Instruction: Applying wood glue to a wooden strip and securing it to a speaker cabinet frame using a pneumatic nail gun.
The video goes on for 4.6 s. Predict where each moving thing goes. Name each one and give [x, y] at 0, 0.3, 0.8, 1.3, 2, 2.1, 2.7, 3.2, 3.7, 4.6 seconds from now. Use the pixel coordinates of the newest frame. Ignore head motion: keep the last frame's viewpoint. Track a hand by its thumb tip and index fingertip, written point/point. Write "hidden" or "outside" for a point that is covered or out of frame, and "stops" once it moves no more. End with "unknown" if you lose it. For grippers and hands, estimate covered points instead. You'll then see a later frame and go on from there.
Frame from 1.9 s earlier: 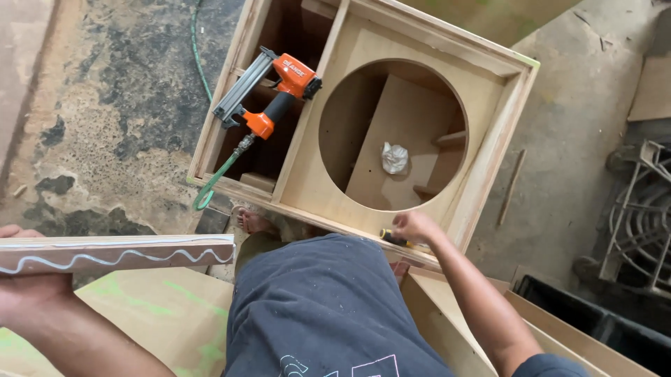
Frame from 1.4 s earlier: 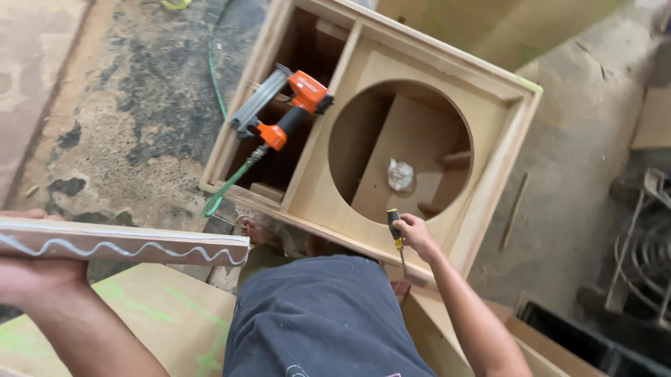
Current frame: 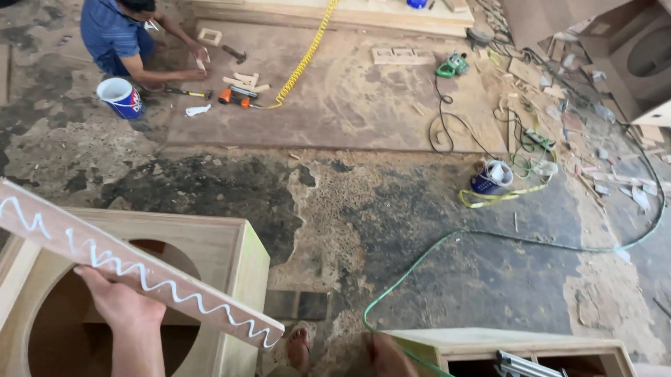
wooden strip with glue: [131, 264] [121, 264] [184, 227] [355, 240] outside outside outside outside outside outside
left hand: [80, 273]/[106, 241] [66, 271]/[99, 239] [141, 224]/[170, 211] [332, 208]/[362, 218] outside outside outside outside outside outside
right hand: [365, 303]/[363, 312] [369, 133]/[366, 112] [374, 316]/[370, 305] outside/[422, 366] outside outside outside outside outside outside

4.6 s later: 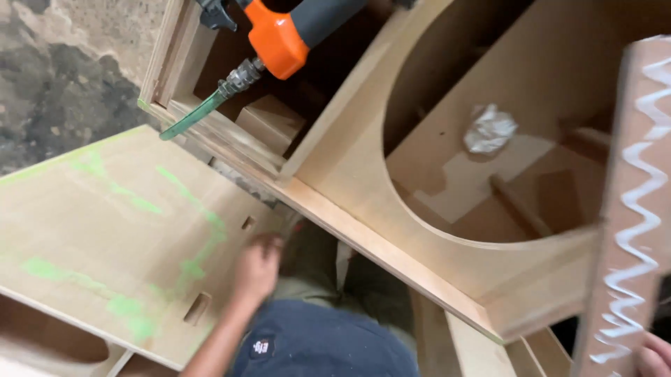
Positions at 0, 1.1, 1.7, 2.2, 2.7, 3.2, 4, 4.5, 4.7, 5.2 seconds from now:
wooden strip with glue: [634, 215] hidden outside outside [483, 312] [456, 272] [423, 250] [422, 245] [417, 245] [403, 248]
left hand: [276, 241]/[279, 239] [286, 246]/[286, 243] [292, 239]/[287, 233] [312, 270]/[311, 261] [354, 264]/[368, 255] [297, 240]/[312, 223] [413, 274]/[422, 237] [407, 269]/[416, 233] [406, 275]/[416, 236] [389, 274]/[406, 247]

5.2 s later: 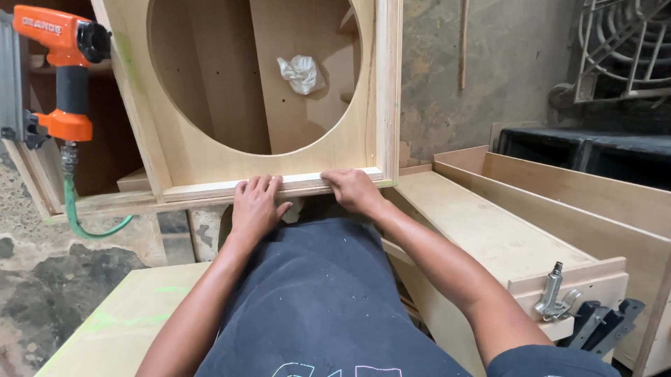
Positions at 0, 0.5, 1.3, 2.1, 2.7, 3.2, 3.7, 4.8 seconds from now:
wooden strip with glue: [277, 183] [275, 183] [275, 183] [280, 187] [288, 187] [297, 192] [294, 195] [284, 182]
left hand: [288, 207]/[280, 181] [291, 211]/[280, 181] [286, 184]/[286, 180] [273, 180]/[259, 169] [244, 164]/[230, 143] [242, 163]/[235, 145] [240, 163]/[236, 145] [232, 159]/[226, 141]
right hand: [330, 183]/[322, 179] [320, 199]/[321, 175] [377, 177]/[395, 170] [378, 177]/[401, 170] [385, 178]/[406, 177] [386, 179]/[412, 178] [386, 181]/[412, 180] [388, 175]/[405, 171]

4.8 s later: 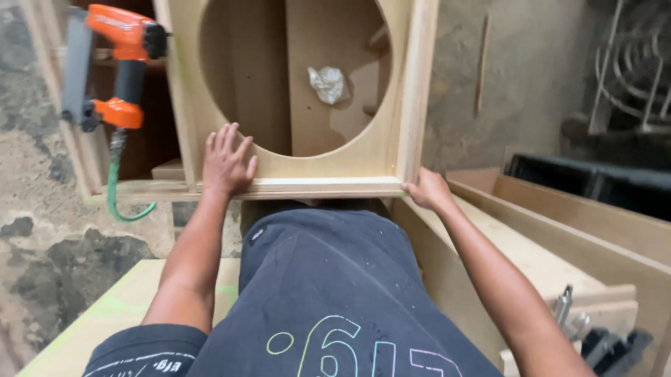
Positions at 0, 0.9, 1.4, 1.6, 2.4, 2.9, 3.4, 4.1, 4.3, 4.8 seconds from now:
orange pneumatic nail gun: [115, 68] [123, 81] [291, 134] [357, 112] [461, 69] [438, 76] [390, 51] [288, 95] [247, 127] [203, 149]
left hand: [254, 158]/[249, 140] [162, 104]/[146, 107] [305, 187]/[296, 162] [269, 186]/[249, 163] [229, 189]/[201, 169] [226, 188]/[208, 181] [225, 191]/[220, 182] [207, 194]/[199, 183] [208, 193]/[201, 183] [198, 192]/[193, 184]
right hand: [400, 185]/[417, 183] [376, 158]/[382, 146] [313, 138]/[301, 151] [377, 109]/[358, 119] [474, 77]/[464, 75] [446, 83]/[439, 76] [410, 51]/[400, 70] [297, 90]/[305, 103] [260, 129]/[265, 130] [218, 153]/[223, 154]

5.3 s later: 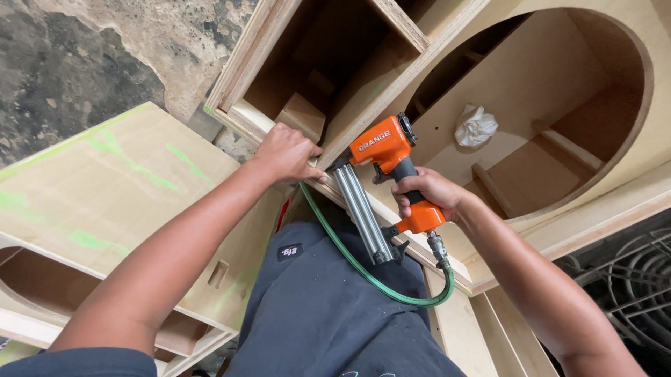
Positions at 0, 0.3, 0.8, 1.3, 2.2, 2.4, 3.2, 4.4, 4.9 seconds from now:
orange pneumatic nail gun: [385, 181] [386, 181] [388, 177] [385, 179] [418, 183] [492, 211] [555, 304] [527, 299] [528, 298]
left hand: [326, 183]/[319, 162] [328, 183]/[318, 164] [326, 183]/[319, 162] [325, 181]/[317, 160] [328, 178]/[320, 155] [342, 197]/[322, 151] [472, 279]/[473, 272] [471, 284]/[465, 268] [472, 285]/[466, 269]
right hand: [392, 189]/[390, 187] [392, 190]/[390, 187] [390, 187]/[389, 184] [382, 183]/[380, 181] [418, 189]/[418, 189] [485, 218]/[485, 220] [547, 320]/[550, 322] [526, 314]/[522, 310] [527, 314]/[523, 309]

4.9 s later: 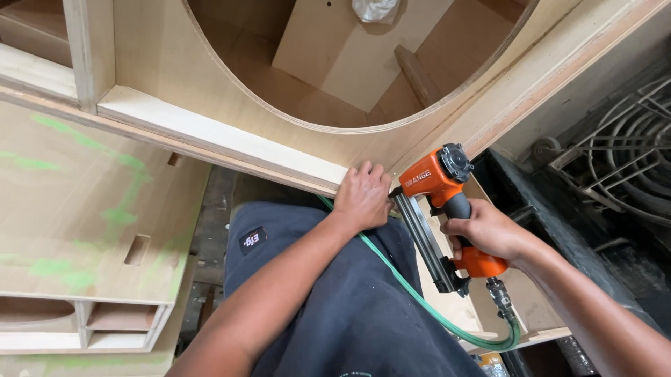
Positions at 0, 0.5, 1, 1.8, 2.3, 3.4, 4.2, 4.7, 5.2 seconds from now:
orange pneumatic nail gun: [443, 213] [446, 213] [439, 208] [426, 195] [437, 203] [460, 216] [354, 155] [346, 155] [345, 142]
left hand: [390, 208]/[381, 190] [389, 208]/[381, 188] [389, 208]/[382, 184] [387, 205]/[384, 184] [357, 212]/[359, 189] [291, 176]/[265, 154] [254, 156]/[254, 144] [253, 153]/[252, 151] [252, 156]/[250, 152]
right hand: [441, 232]/[439, 227] [446, 233]/[442, 226] [439, 224]/[435, 223] [421, 207]/[421, 208] [433, 212]/[432, 213] [451, 233]/[459, 234] [356, 178]/[355, 176] [352, 176]/[348, 172] [351, 170]/[356, 165]

